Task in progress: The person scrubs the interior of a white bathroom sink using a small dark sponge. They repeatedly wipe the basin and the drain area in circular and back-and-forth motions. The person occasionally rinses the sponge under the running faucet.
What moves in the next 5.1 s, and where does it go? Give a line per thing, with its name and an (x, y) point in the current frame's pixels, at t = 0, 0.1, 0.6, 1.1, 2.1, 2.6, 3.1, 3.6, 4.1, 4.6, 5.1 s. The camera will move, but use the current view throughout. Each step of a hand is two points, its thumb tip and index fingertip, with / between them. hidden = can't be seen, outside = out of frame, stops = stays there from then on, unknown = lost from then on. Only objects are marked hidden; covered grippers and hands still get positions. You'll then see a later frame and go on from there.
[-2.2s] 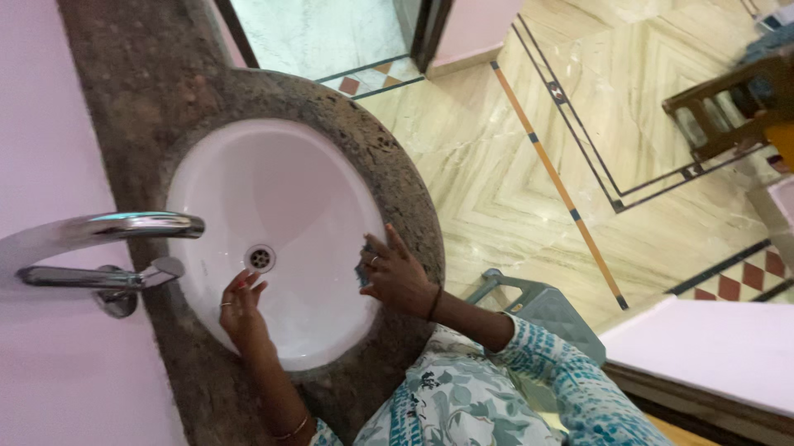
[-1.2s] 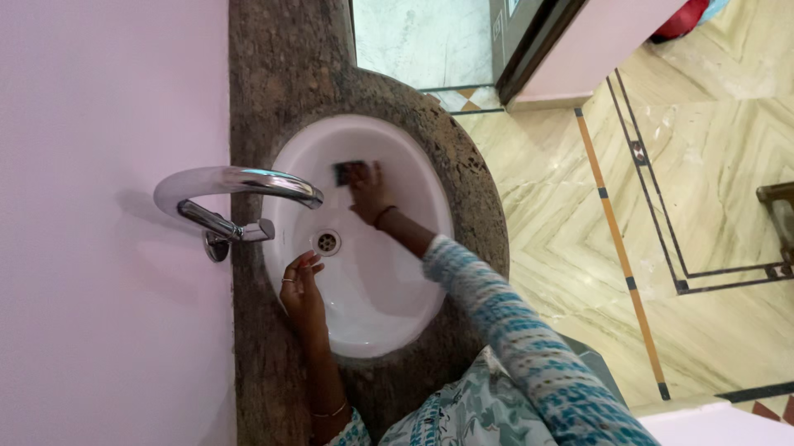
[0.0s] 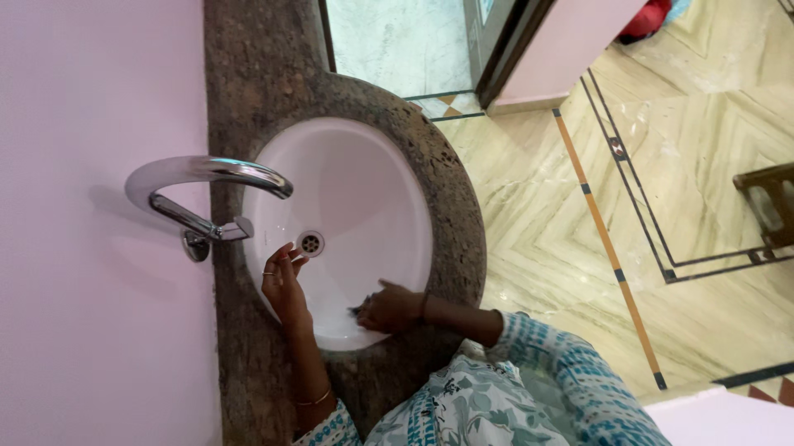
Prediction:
small dark sponge: (360, 313) (336, 317) (296, 220) (371, 299) (392, 304) (415, 238) (404, 183) (332, 122) (281, 291) (419, 218) (299, 198)
left hand: (283, 253)/(290, 245) (281, 255)/(287, 247) (281, 257)/(287, 248) (282, 256)/(289, 246) (297, 251)/(306, 245) (299, 250)/(307, 245) (291, 252)/(297, 244) (263, 265)/(264, 252) (267, 270)/(269, 256) (282, 265)/(285, 251) (275, 262)/(277, 248)
right hand: (366, 326)/(373, 323) (343, 323)/(352, 320) (303, 244)/(299, 226) (380, 302)/(373, 284) (393, 319)/(387, 310) (407, 268)/(417, 242) (398, 216)/(403, 186) (336, 159)/(331, 129) (320, 302)/(294, 307) (434, 231)/(408, 224) (302, 233)/(297, 200)

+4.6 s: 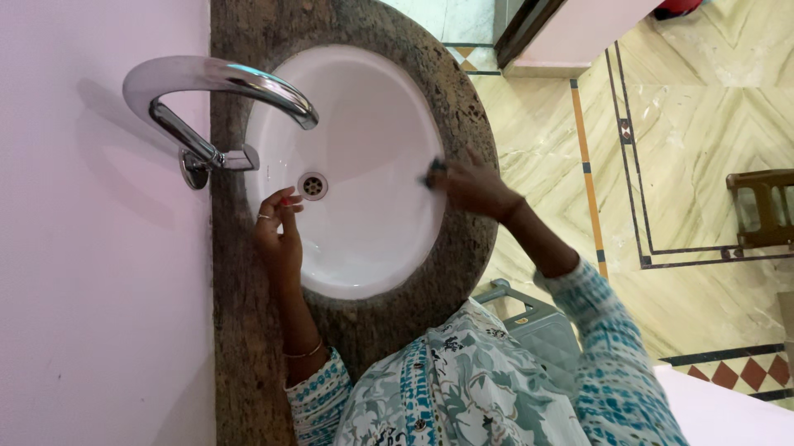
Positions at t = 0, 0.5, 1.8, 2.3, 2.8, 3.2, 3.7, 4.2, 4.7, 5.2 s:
small dark sponge: (434, 175) (304, 135) (281, 158) (401, 215) (375, 264) (414, 218) (400, 232) (351, 229) (358, 221) (401, 198)
left hand: (287, 205)/(291, 190) (278, 200)/(282, 186) (266, 201)/(266, 188) (279, 197)/(281, 188) (295, 194)/(299, 187) (310, 195)/(314, 186) (398, 223)/(398, 211) (390, 255)/(364, 239) (386, 234)/(352, 214) (409, 218)/(404, 193)
right hand: (447, 190)/(421, 179) (303, 174)/(301, 137) (290, 168)/(282, 153) (407, 231)/(408, 227) (382, 288)/(372, 275) (408, 253)/(405, 236) (407, 248)/(405, 235) (437, 211)/(437, 203) stops

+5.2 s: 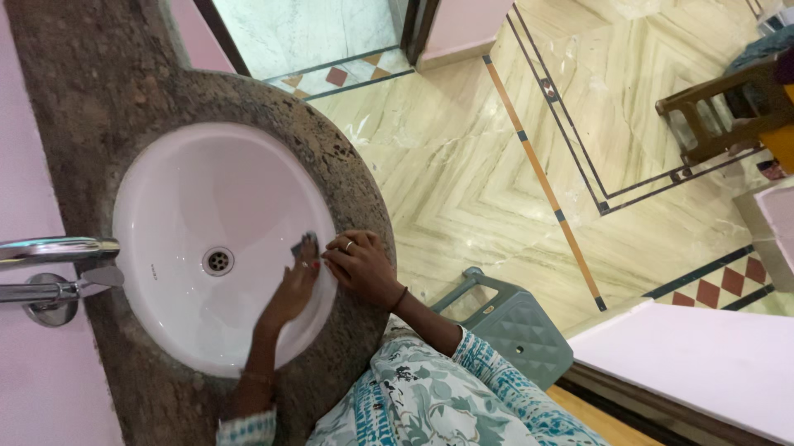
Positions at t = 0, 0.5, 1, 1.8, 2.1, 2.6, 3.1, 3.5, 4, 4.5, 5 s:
small dark sponge: (305, 249) (262, 277) (267, 238) (291, 237) (254, 261) (225, 227) (296, 268) (236, 216) (268, 212) (306, 297) (273, 202)
left hand: (317, 267)/(310, 242) (309, 276)/(276, 260) (292, 240)/(262, 234) (322, 224)/(298, 233) (305, 238)/(266, 240) (275, 223)/(234, 214) (330, 258)/(300, 258) (288, 203)/(246, 198) (298, 212)/(278, 199) (308, 303)/(302, 279) (306, 220)/(284, 199)
right hand: (328, 265)/(325, 257) (329, 269)/(325, 260) (295, 429)/(291, 407) outside/(344, 441) outside outside outside (261, 435)/(256, 427) (311, 414)/(310, 415) (343, 264)/(342, 240) (349, 250)/(348, 228)

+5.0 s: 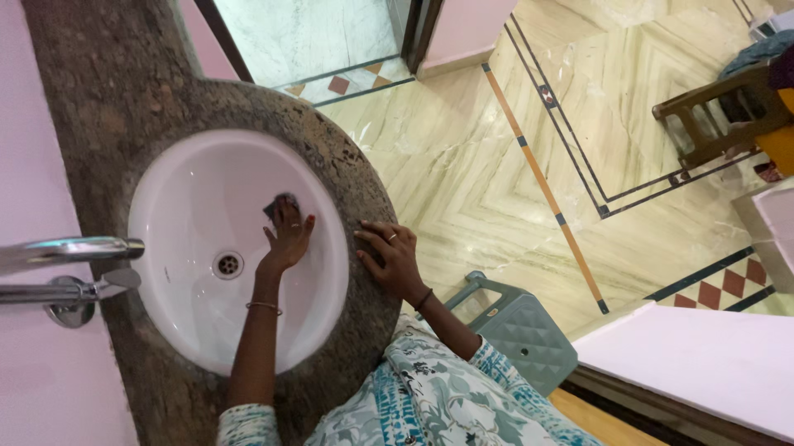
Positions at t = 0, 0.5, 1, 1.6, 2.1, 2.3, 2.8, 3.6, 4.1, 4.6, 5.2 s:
small dark sponge: (282, 208) (316, 301) (307, 187) (193, 150) (150, 268) (183, 335) (330, 289) (171, 162) (191, 340) (316, 297) (313, 329)
left hand: (314, 226)/(292, 205) (337, 323)/(319, 292) (342, 213)/(318, 186) (242, 153)/(203, 137) (206, 274)/(152, 263) (242, 335)/(190, 325) (347, 317)/(345, 288) (217, 172)/(187, 160) (232, 342)/(193, 338) (324, 308)/(322, 312) (256, 300)/(241, 283)
right hand: (359, 253)/(358, 233) (362, 253)/(359, 235) (364, 252)/(358, 237) (364, 252)/(357, 238) (365, 250)/(358, 238) (363, 249)/(356, 230) (335, 206)/(334, 175) (341, 203)/(335, 177) (340, 203)/(336, 178) (334, 229)/(325, 215) (321, 322)/(310, 319)

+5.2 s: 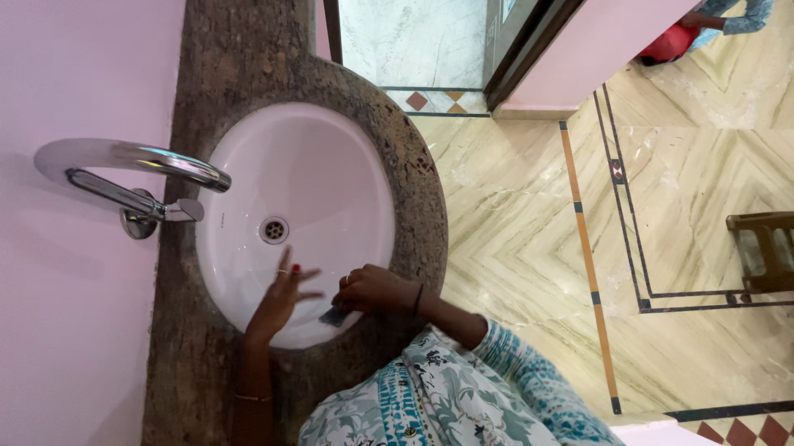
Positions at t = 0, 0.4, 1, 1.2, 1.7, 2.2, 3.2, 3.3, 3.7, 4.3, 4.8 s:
small dark sponge: (335, 315) (339, 297) (282, 164) (339, 171) (313, 303) (277, 284) (252, 226) (259, 203) (353, 207) (358, 275) (372, 255)
left hand: (294, 267)/(283, 248) (210, 251)/(212, 233) (199, 248)/(204, 228) (204, 246)/(208, 229) (208, 243)/(215, 228) (175, 249)/(216, 226) (190, 248)/(227, 226) (193, 248)/(229, 226) (190, 248)/(225, 227) (243, 240)/(242, 228) (293, 254)/(294, 239)
right hand: (345, 310)/(335, 304) (338, 293)/(348, 281) (288, 186)/(289, 183) (331, 187)/(338, 182) (315, 322)/(323, 313) (286, 311)/(276, 291) (256, 278)/(252, 245) (258, 253)/(257, 212) (331, 252)/(360, 242) (338, 305)/(349, 292) (346, 294)/(364, 270)

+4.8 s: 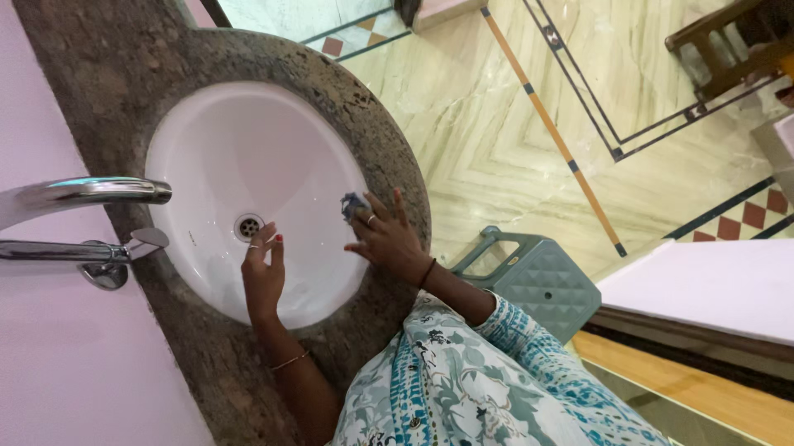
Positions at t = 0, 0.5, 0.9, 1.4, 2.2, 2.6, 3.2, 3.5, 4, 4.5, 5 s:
small dark sponge: (354, 207) (355, 220) (358, 217) (326, 142) (326, 235) (326, 278) (277, 199) (325, 275) (311, 177) (218, 201) (330, 258)
left hand: (278, 238)/(272, 224) (361, 230)/(345, 204) (393, 243)/(369, 212) (353, 165)/(335, 138) (230, 243)/(176, 222) (345, 280)/(336, 272) (319, 205)/(289, 189) (340, 280)/(333, 267) (318, 197)/(318, 169) (265, 207)/(222, 187) (343, 282)/(347, 259)
right hand: (345, 252)/(352, 224) (365, 255)/(360, 233) (387, 209)/(380, 197) (386, 202)/(382, 197) (388, 204)/(384, 201) (383, 205)/(383, 200) (362, 179)/(366, 145) stops

